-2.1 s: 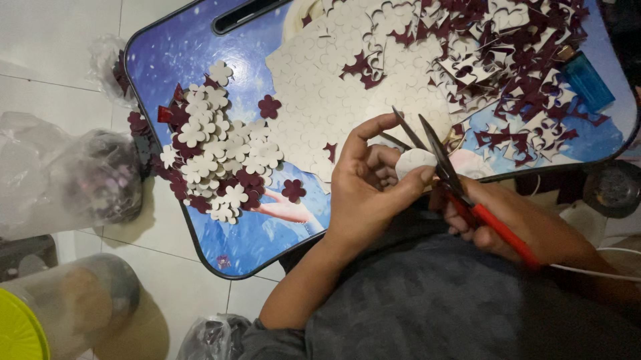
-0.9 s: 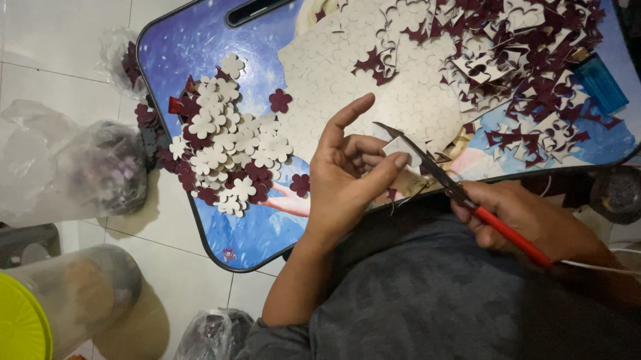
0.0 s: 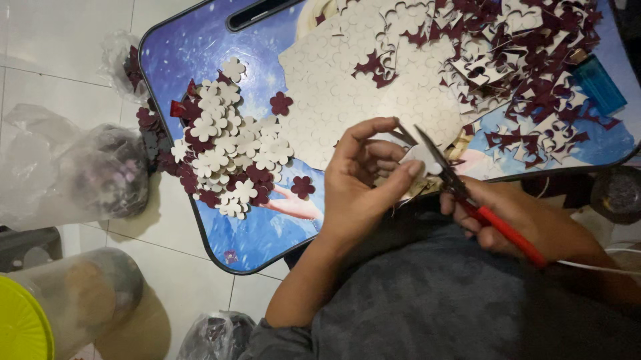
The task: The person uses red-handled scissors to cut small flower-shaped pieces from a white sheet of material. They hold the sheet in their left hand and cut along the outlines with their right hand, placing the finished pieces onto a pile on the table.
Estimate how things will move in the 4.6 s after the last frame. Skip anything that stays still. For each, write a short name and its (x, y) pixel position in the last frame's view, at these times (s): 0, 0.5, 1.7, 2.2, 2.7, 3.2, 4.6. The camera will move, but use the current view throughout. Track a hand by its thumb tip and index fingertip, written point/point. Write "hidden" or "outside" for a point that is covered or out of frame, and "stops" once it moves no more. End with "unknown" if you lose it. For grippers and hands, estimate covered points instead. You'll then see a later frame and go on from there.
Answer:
small white flower cutout: (421, 161) (433, 159) (423, 167) (410, 166) (408, 151) (420, 164) (409, 156)
left hand: (417, 168)/(393, 119) (433, 174)/(419, 137) (422, 171)/(414, 147) (404, 166)/(392, 139) (399, 154)/(374, 119) (425, 173)/(399, 123) (405, 164)/(376, 113)
right hand: (482, 238)/(442, 205) (484, 232)/(431, 194) (480, 236)/(442, 208) (478, 237)/(458, 219) (475, 234)/(465, 221) (486, 241)/(434, 188) (483, 244)/(462, 221)

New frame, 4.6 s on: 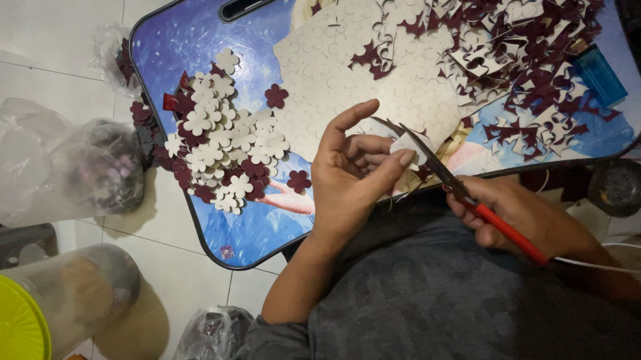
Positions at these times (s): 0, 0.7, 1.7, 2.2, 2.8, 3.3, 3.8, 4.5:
small white flower cutout: (407, 150) (408, 146) (430, 156) (429, 152) (430, 166) (420, 165) (408, 163) (416, 153)
left hand: (403, 158)/(373, 106) (392, 148)/(362, 100) (431, 169)/(418, 165) (427, 158)/(418, 151) (427, 172)/(419, 151) (413, 169)/(403, 143) (392, 162)/(383, 139) (418, 166)/(395, 128)
right hand: (481, 238)/(460, 215) (476, 240)/(474, 223) (482, 230)/(444, 210) (476, 228)/(444, 208) (496, 231)/(425, 181) (487, 230)/(445, 209) (483, 236)/(458, 220) (475, 233)/(443, 204)

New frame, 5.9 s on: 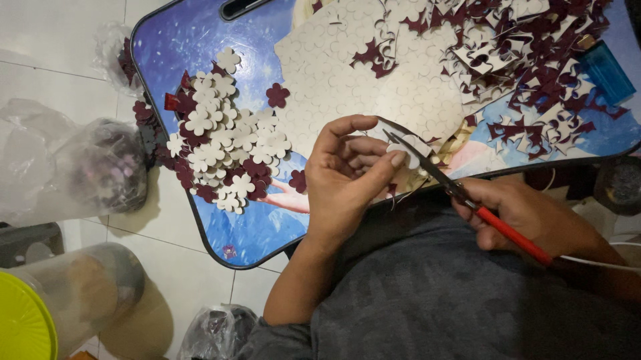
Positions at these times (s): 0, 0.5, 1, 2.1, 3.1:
red-handled scissors: (466, 200) (464, 198) (462, 188) (467, 194) (467, 199)
small white flower cutout: (408, 151) (410, 152) (432, 150) (433, 164) (411, 162)
left hand: (395, 158)/(372, 122) (403, 159)/(383, 125) (431, 161)/(420, 162) (435, 170)/(424, 148) (400, 163)/(388, 139)
right hand: (475, 243)/(473, 223) (473, 239)/(454, 211) (482, 229)/(434, 201) (488, 233)/(428, 163) (485, 235)/(463, 220)

